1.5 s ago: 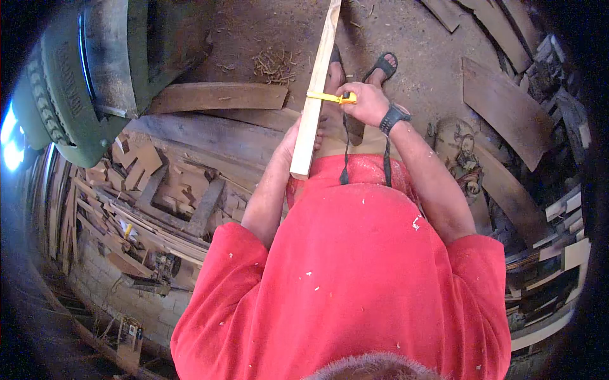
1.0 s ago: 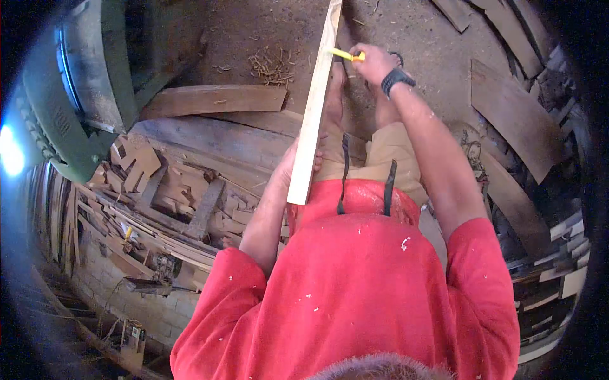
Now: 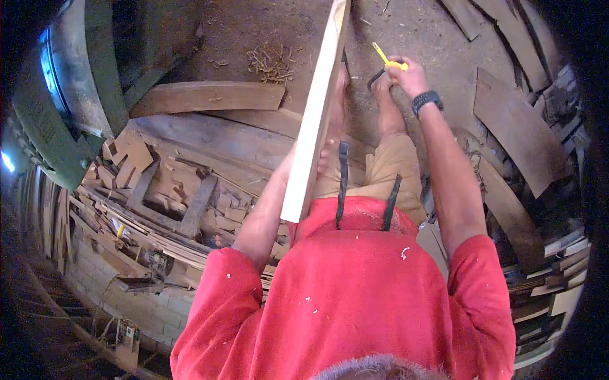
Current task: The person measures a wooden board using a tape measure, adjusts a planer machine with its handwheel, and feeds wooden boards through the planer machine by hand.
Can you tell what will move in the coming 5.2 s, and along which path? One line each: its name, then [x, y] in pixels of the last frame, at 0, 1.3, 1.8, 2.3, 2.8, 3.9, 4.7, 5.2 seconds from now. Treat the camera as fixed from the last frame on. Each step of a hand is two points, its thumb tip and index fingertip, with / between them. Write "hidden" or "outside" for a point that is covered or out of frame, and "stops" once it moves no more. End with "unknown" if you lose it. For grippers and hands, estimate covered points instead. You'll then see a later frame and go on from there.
short pale wooden board: [320, 100] [348, 96] [351, 87] [349, 90] [351, 86] [344, 80] [352, 88] [352, 86]
yellow tape measure: [400, 66] [422, 96] [403, 60] [384, 46] [389, 46] stops
left hand: [314, 132]/[335, 142] [341, 134]/[337, 110] [343, 134]/[336, 108] [342, 137]/[330, 102] [342, 138]/[329, 103] [333, 125]/[321, 105] [346, 130]/[330, 104] [345, 130]/[332, 107]
right hand: [387, 70]/[389, 62] [411, 95]/[413, 87] [393, 62]/[394, 56] [378, 52]/[378, 45] [384, 52]/[381, 45] stops

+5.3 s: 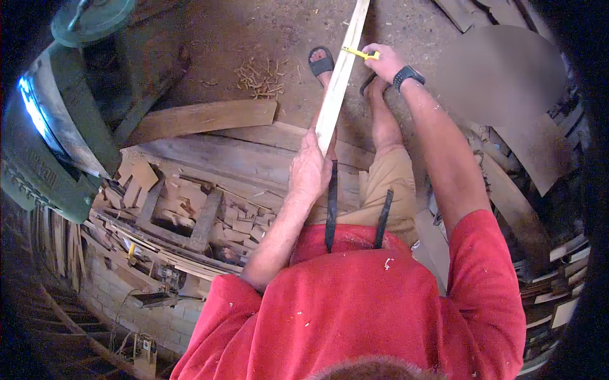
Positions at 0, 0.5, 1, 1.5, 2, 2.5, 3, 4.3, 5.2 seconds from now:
short pale wooden board: [332, 106] [315, 98] [307, 85] [334, 28] [380, 20] [411, 2] outside outside outside
yellow tape measure: [373, 56] [406, 101] [360, 173] [377, 221] [455, 209] [499, 178] [544, 133] hidden hidden
left hand: [327, 157]/[311, 133] [293, 149]/[276, 151] [294, 179]/[274, 171] [366, 124]/[347, 114] [443, 84]/[420, 86] [505, 70]/[491, 66] [392, 111]/[378, 95] [262, 81]/[262, 79] outside
right hand: [367, 61]/[364, 52] [396, 103]/[397, 93] [345, 166]/[343, 162] [367, 202]/[364, 204] [455, 189]/[446, 186] [509, 156]/[498, 143] [546, 109]/[539, 104] [442, 206]/[439, 198] [491, 72]/[479, 75]

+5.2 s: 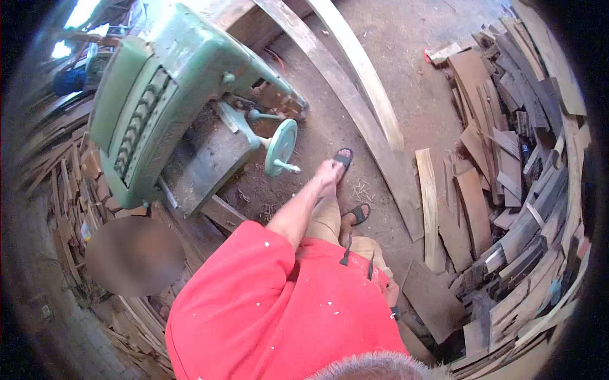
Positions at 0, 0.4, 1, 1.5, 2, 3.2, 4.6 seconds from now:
long rough brown board: [347, 95] [347, 95] [347, 95] [335, 97] [320, 76] [323, 109] [232, 191]
left hand: [341, 163]/[339, 166] [334, 96]/[333, 102] [336, 74]/[325, 84] [348, 87]/[338, 90] [362, 115]/[346, 120] [324, 221]/[315, 209] [262, 246]/[265, 237]
right hand: [384, 278]/[380, 279] [376, 284]/[380, 281] [388, 274]/[387, 275] [400, 200]/[398, 201] [376, 119]/[376, 124] [346, 207]/[350, 215] [284, 174]/[292, 173]

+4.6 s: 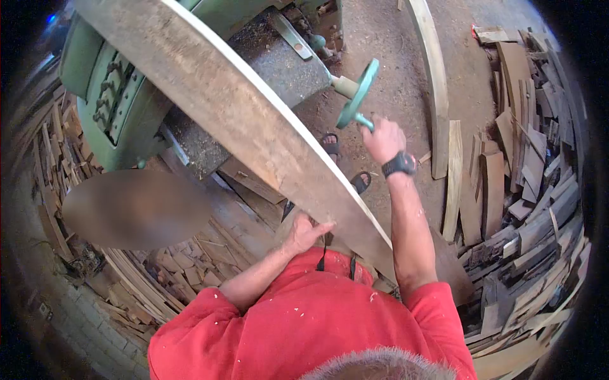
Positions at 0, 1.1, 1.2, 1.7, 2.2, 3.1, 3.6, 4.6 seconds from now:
long rough brown board: [257, 138] [251, 131] [264, 141] [342, 227] [353, 271] [356, 257] [352, 253] [344, 252]
left hand: [332, 224]/[329, 210] [319, 216]/[315, 202] [315, 203]/[312, 198] [289, 199]/[296, 163] [265, 234]/[286, 184] [342, 308]/[351, 286] [354, 330]/[362, 311] [338, 280]/[337, 260]
right hand: [363, 128]/[371, 128] [363, 134]/[376, 132] [376, 175]/[374, 182] [378, 265]/[380, 252] [387, 314]/[388, 304] [405, 328]/[399, 324] [405, 340]/[402, 338] [403, 329]/[401, 329]

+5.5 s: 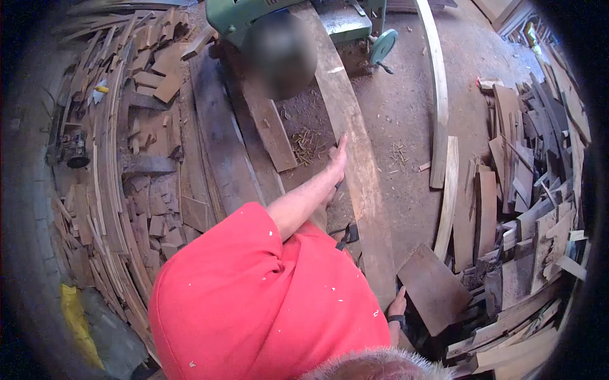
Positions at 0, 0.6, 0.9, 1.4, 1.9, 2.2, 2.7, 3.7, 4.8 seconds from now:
long rough brown board: [354, 142] [351, 136] [350, 132] [351, 132] [352, 139] [354, 142] [348, 115] [343, 97] [346, 102]
left hand: [343, 135]/[341, 147] [358, 178]/[360, 189] [355, 170]/[351, 177] [350, 153]/[353, 164] [358, 174]/[361, 183] [360, 195]/[363, 201] [362, 194]/[366, 203] [358, 184]/[363, 195] [365, 195]/[365, 202]
right hand: [405, 287]/[394, 295] [402, 275]/[395, 281] [400, 279]/[396, 281] [391, 295]/[390, 302] [390, 283]/[391, 295] [391, 276]/[393, 288] [395, 286]/[394, 293] [395, 265]/[392, 271] [395, 283]/[395, 285]

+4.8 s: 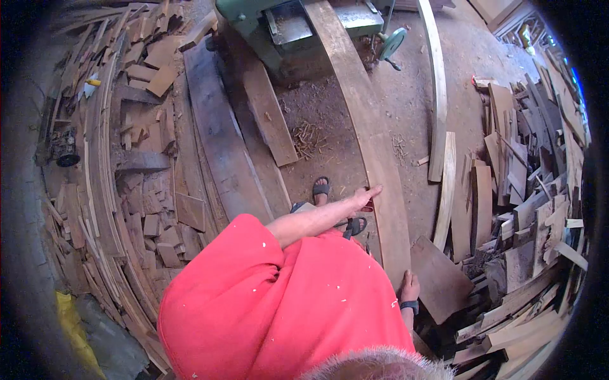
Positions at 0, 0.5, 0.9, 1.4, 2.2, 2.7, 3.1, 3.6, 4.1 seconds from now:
long rough brown board: [360, 95] [356, 86] [354, 80] [354, 77] [350, 67] [345, 56] [348, 61] [346, 57] [339, 46]
left hand: [381, 187]/[379, 194] [381, 187]/[379, 195] [382, 185]/[380, 193] [375, 177]/[374, 186] [290, 177]/[284, 182] [289, 171]/[285, 176] [279, 173]/[275, 177] [286, 179]/[282, 183] [280, 181]/[276, 186]
right hand: [409, 272]/[407, 275] [409, 259]/[407, 269] [408, 248]/[406, 258] [408, 234]/[406, 245] [404, 211]/[404, 220] [402, 193]/[403, 207] [401, 187]/[408, 186] [397, 182]/[404, 171] [403, 205]/[411, 208]

